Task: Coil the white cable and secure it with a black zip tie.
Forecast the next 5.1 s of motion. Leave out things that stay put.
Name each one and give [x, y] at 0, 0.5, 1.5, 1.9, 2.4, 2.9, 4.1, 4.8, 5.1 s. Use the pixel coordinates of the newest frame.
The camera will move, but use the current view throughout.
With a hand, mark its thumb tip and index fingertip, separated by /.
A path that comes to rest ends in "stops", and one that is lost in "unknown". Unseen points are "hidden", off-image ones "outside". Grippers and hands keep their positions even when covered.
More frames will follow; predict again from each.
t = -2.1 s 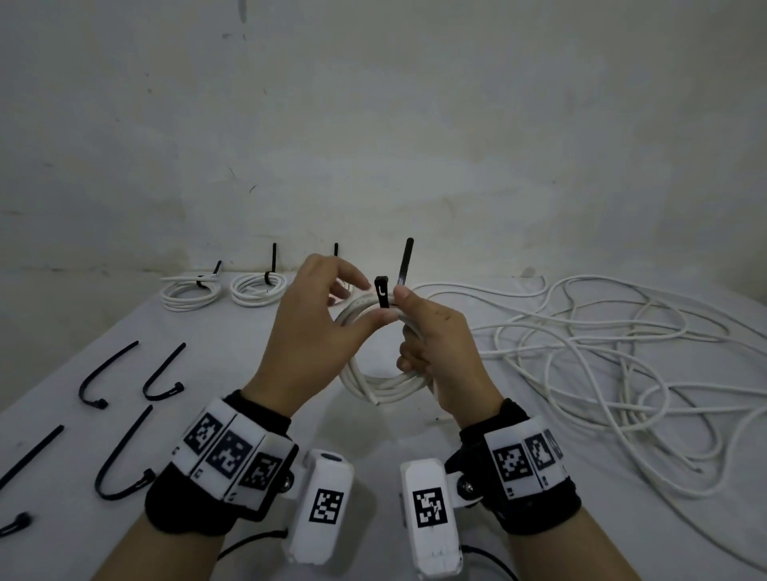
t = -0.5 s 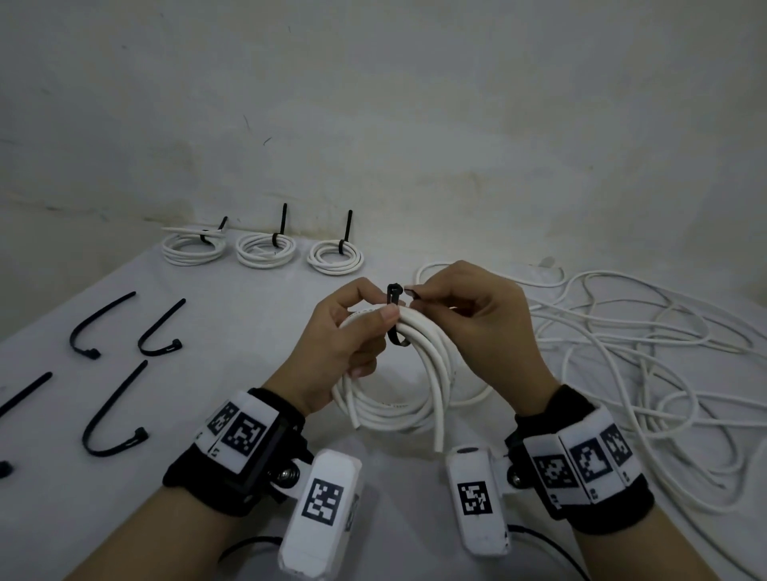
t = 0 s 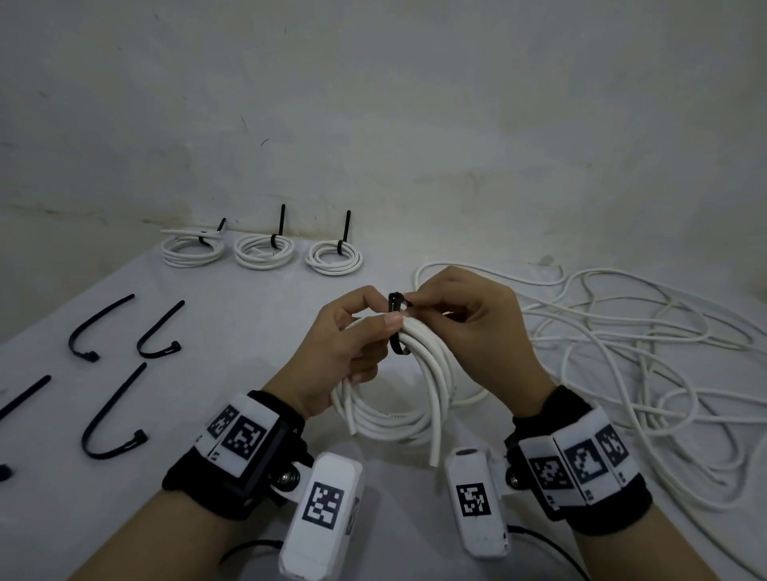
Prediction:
white cable: [395, 381] [397, 388] [384, 384] [386, 384] [386, 352] [410, 322] [411, 314] [408, 325] [399, 330]
black zip tie: [397, 314] [399, 323] [411, 318] [410, 307] [381, 265] [422, 237] [418, 228] [417, 239] [411, 244]
left hand: [397, 320]/[386, 323] [406, 321]/[387, 337] [411, 327]/[407, 319] [407, 316]/[401, 315] [371, 276]/[377, 281] [402, 331]/[395, 321] [394, 364]/[387, 309] [356, 280]/[392, 303] [364, 274]/[397, 295]
right hand: [407, 307]/[401, 289] [407, 306]/[397, 297] [429, 271]/[436, 282] [416, 281]/[423, 285] [403, 307]/[390, 295] [440, 279]/[422, 287] [432, 324]/[427, 310] [433, 283]/[408, 288] [435, 282]/[400, 290]

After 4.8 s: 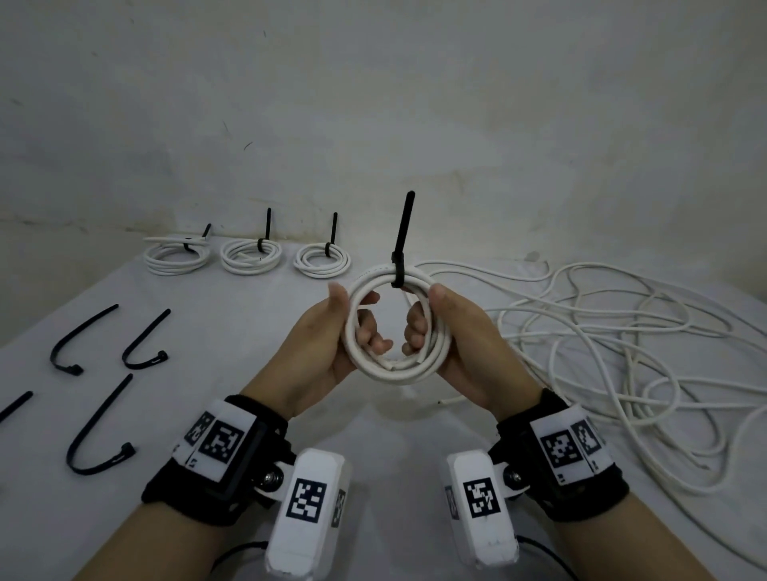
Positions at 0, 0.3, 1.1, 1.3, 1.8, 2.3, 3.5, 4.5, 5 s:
white cable: [397, 325] [388, 330] [393, 356] [394, 356] [378, 321] [346, 307] [397, 267] [388, 264] [388, 264]
black zip tie: [403, 240] [397, 244] [407, 278] [407, 280] [376, 238] [349, 239] [392, 242] stops
white cable: [557, 316] [557, 316] [557, 316] [557, 316] [557, 316] [557, 316] [493, 286] [547, 334] [547, 341]
left hand: [343, 283]/[380, 303] [350, 276]/[385, 295] [377, 307]/[395, 298] [377, 305]/[396, 296] [352, 284]/[368, 276] [311, 285]/[323, 270] [414, 277]/[376, 255] [475, 264]/[492, 275] [510, 402]/[486, 394]
right hand: [420, 283]/[395, 288] [422, 281]/[388, 290] [395, 274]/[399, 279] [395, 270]/[401, 277] [385, 270]/[390, 284] [417, 272]/[399, 298] [477, 324]/[466, 308] [496, 305]/[506, 297] [603, 359]/[585, 360]

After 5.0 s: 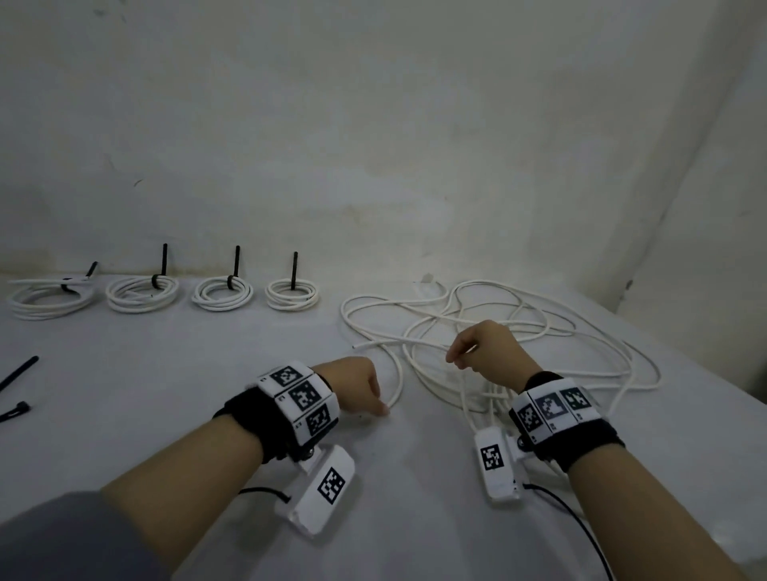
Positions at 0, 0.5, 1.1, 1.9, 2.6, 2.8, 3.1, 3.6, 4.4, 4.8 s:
white cable: [389, 350] [396, 357] [255, 370] hidden hidden hidden outside [76, 347] outside outside
left hand: [388, 408]/[371, 404] [348, 411]/[360, 422] [297, 336]/[297, 362] [161, 204]/[171, 229] [268, 294]/[268, 319] [260, 301]/[266, 329] [243, 300]/[255, 340] [253, 320]/[255, 352] [104, 290]/[108, 304] [141, 294]/[159, 310]
right hand: [464, 362]/[449, 364] [452, 364]/[447, 368] [310, 342]/[314, 347] [307, 356]/[275, 326] [259, 319]/[283, 283] [253, 309]/[268, 292] [254, 294]/[284, 315] [277, 306]/[294, 345] [287, 347]/[275, 338] [244, 373]/[212, 378]

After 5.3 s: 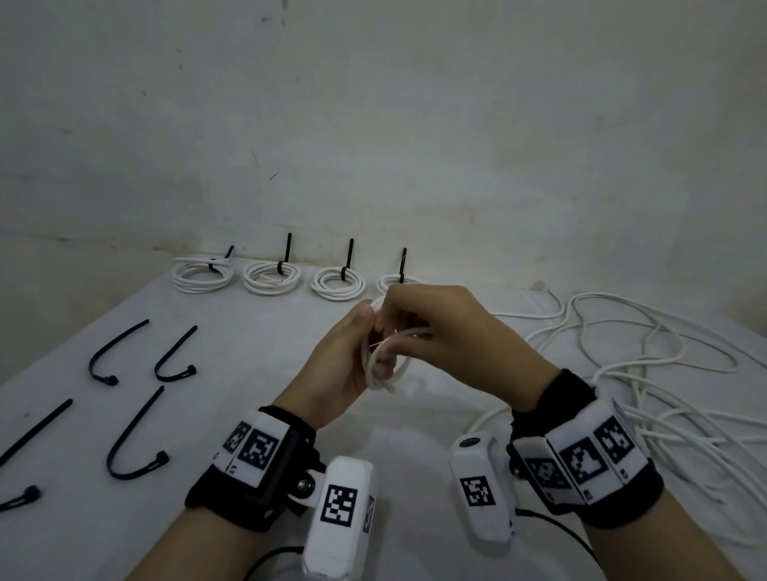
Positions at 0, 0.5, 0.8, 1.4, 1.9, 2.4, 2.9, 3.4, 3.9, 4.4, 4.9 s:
white cable: [383, 353] [398, 342] [339, 302] [311, 300] [330, 315] [369, 343] [394, 361] [395, 362] [408, 361] stops
left hand: [369, 303]/[388, 329] [366, 304]/[377, 333] [299, 280]/[300, 303] [263, 274]/[273, 297] [286, 279]/[304, 303] [348, 298]/[362, 327] [375, 310]/[386, 345] [373, 305]/[373, 346] [393, 320]/[405, 334] [396, 325]/[406, 326] [379, 298]/[390, 346]
right hand: [381, 340]/[396, 331] [429, 276]/[430, 281] [461, 301]/[455, 300] [476, 347]/[451, 329] [456, 365]/[399, 380] [382, 352]/[368, 350] [389, 317]/[389, 315] [401, 328]/[381, 306] [421, 321]/[407, 322] [407, 326]/[413, 326] [407, 321]/[415, 325]

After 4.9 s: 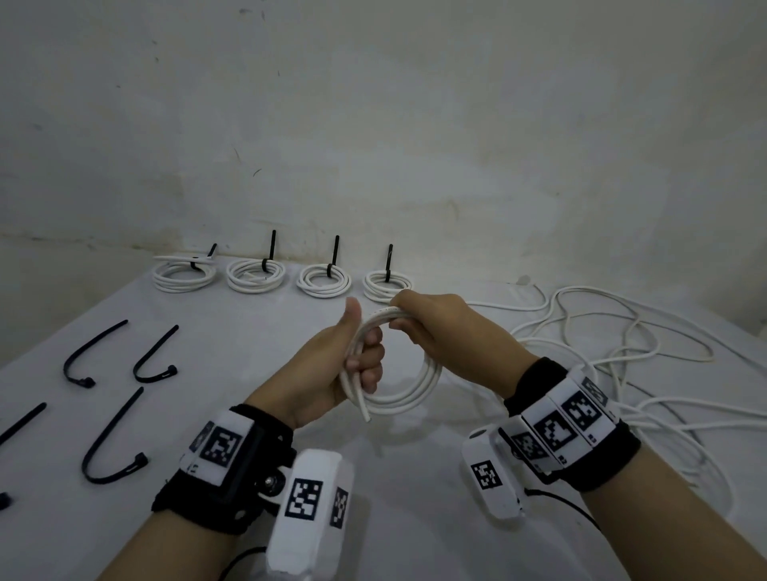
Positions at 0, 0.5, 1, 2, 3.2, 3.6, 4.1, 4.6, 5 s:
white cable: [392, 362] [360, 329] [341, 313] [320, 296] [430, 389] [414, 367] [379, 340] [382, 331] [334, 296]
long tangled white cable: [623, 359] [623, 359] [623, 359] [623, 359] [623, 359] [623, 359] [601, 405] [630, 411] [628, 404]
left hand: [360, 294]/[372, 342] [318, 282]/[317, 317] [288, 274]/[302, 306] [257, 267]/[282, 296] [409, 317]/[421, 362] [395, 323]/[383, 354] [347, 297]/[345, 331] [336, 287]/[336, 326] [286, 260]/[287, 299]
right hand: [389, 317]/[398, 320] [446, 326]/[443, 321] [467, 360]/[441, 337] [518, 339]/[499, 336] [419, 338]/[406, 343] [445, 352]/[463, 351] [539, 353]/[566, 363] [586, 361]/[553, 340] [619, 330]/[585, 315]

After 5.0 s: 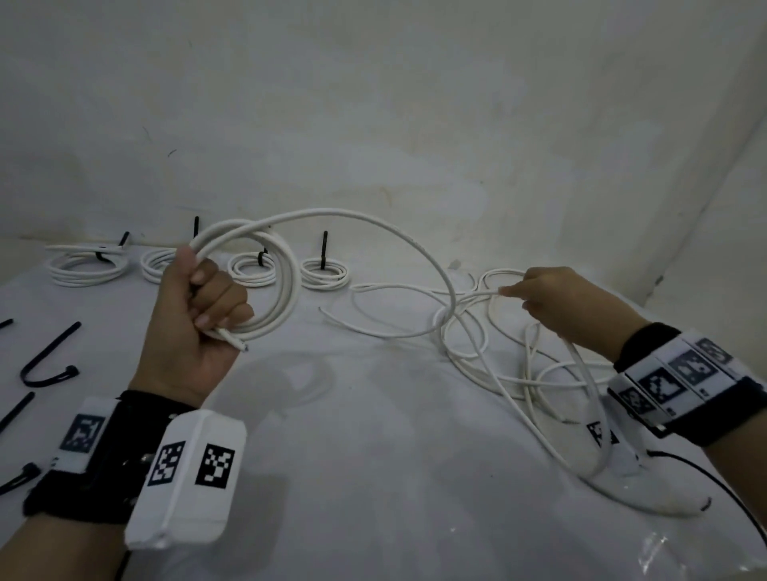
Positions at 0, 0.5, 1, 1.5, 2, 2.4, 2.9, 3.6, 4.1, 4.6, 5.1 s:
white cable: [249, 278] [292, 305] [302, 309] [295, 308] [291, 306] [288, 304] [284, 302] [302, 312] [282, 305] [290, 308] [282, 305]
long tangled white cable: [527, 365] [536, 360] [550, 372] [546, 375] [533, 368] [514, 379] [508, 355] [527, 354] [526, 349] [530, 360] [530, 360]
left hand: [193, 241]/[196, 283] [239, 263]/[245, 306] [255, 266]/[251, 309] [245, 264]/[244, 306] [243, 261]/[244, 304] [237, 261]/[239, 302] [231, 261]/[236, 301] [256, 269]/[253, 310] [241, 266]/[249, 300] [238, 265]/[240, 305] [239, 266]/[240, 305]
right hand: [527, 303]/[499, 291] [559, 320]/[562, 313] [572, 335]/[592, 331] [494, 323]/[513, 341] [502, 335]/[503, 326] [484, 336]/[481, 327] [526, 309]/[509, 311] [532, 308]/[528, 306] [530, 335]/[538, 338] [476, 329]/[464, 312] [516, 273]/[512, 276]

